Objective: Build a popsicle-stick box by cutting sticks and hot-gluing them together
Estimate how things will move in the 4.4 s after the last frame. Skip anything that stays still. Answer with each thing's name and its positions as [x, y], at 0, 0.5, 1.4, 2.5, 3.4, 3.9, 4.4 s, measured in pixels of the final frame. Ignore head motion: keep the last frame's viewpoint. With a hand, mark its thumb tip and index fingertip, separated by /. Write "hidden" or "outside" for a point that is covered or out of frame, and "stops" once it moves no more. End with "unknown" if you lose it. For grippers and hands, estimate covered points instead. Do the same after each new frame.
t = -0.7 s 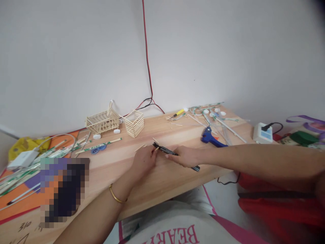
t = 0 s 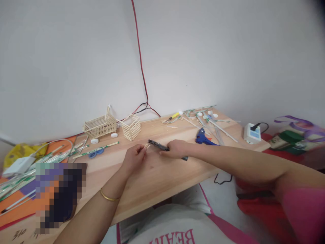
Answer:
black cutting pliers: [162, 147] [171, 142] [174, 138] stops
thin wooden sticks: [146, 146] [131, 139] [123, 138] [131, 140] [132, 140] [134, 140] [135, 139]
short wooden stick piece: [152, 142] [152, 142] [138, 153] [154, 150] [135, 139] hidden hidden
left hand: [147, 148]/[146, 155] [135, 140]/[137, 145] [126, 138]/[128, 142] [134, 140]/[136, 141] [132, 140]/[135, 141] [135, 142]/[137, 144] [136, 142]/[137, 144]
right hand: [159, 153]/[171, 154] [170, 150]/[179, 143] [144, 162]/[143, 148] [156, 151]/[155, 151] [136, 141]/[139, 141] [179, 138]/[180, 140] [189, 109]/[191, 109]

